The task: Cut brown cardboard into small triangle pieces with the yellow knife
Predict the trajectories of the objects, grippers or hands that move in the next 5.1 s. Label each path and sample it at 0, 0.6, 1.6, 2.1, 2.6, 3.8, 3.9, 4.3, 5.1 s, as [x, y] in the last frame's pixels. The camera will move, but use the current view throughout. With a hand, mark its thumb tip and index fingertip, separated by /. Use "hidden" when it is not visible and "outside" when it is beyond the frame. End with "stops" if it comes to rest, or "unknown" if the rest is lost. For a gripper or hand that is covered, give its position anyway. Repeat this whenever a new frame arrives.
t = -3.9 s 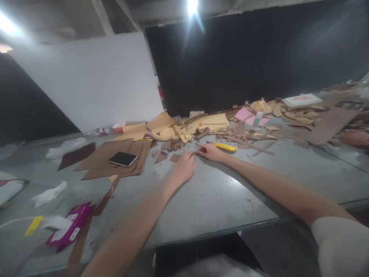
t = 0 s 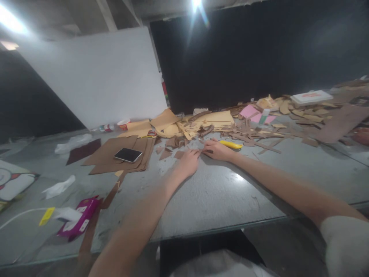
right hand: [203, 152]/[203, 154] [202, 150]/[205, 152] [201, 150]/[203, 150] [204, 149]/[210, 156] [203, 151]/[211, 159] [203, 147]/[205, 152] [202, 148]/[204, 152] [203, 150]/[205, 152] [204, 152]/[206, 155]

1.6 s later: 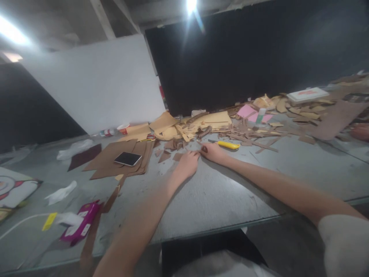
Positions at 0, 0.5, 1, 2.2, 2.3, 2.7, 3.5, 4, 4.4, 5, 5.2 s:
right hand: [200, 151]/[202, 151] [203, 151]/[209, 157] [202, 152]/[210, 160] [201, 148]/[204, 153] [201, 149]/[203, 153] [202, 152]/[204, 153] [203, 153]/[204, 156] [207, 154]/[204, 157] [206, 155]/[204, 159] [200, 156]/[201, 157] [200, 152]/[200, 155]

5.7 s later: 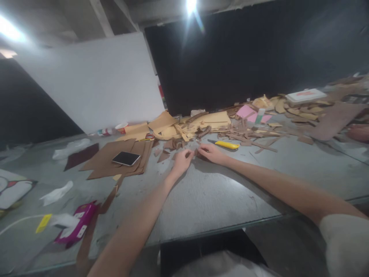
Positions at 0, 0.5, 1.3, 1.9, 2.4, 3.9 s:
left hand: [195, 151]/[195, 156] [195, 152]/[195, 156] [194, 151]/[193, 155] [190, 149]/[191, 152] [190, 148]/[189, 150] [196, 153]/[195, 158]
right hand: [197, 150]/[199, 156] [196, 152]/[199, 156] [198, 150]/[197, 151] [197, 154]/[190, 153] [197, 156]/[189, 154] [196, 152]/[199, 155]

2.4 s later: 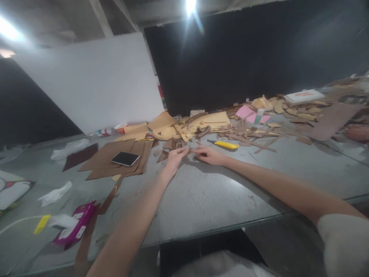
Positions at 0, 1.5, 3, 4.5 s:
left hand: [190, 149]/[189, 150] [196, 153]/[195, 158] [190, 151]/[193, 153] [196, 157]/[199, 154]
right hand: [196, 156]/[189, 154] [196, 152]/[199, 155] unknown

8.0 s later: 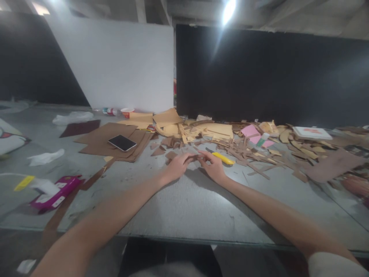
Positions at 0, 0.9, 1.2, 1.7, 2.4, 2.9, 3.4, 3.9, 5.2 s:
right hand: [199, 159]/[197, 152] [198, 159]/[198, 161] [197, 159]/[196, 161] [197, 157]/[199, 158] [198, 157]/[197, 158] [198, 158]/[195, 160] [196, 159]/[196, 163] [196, 159]/[196, 163] [197, 160]/[195, 160]

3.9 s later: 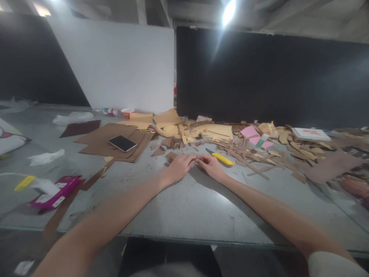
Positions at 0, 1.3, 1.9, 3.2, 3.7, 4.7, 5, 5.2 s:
right hand: [196, 160]/[196, 164] [197, 161]/[195, 161] [197, 159]/[198, 161] [195, 161]/[195, 162] [201, 158]/[198, 153] [199, 163]/[194, 163] stops

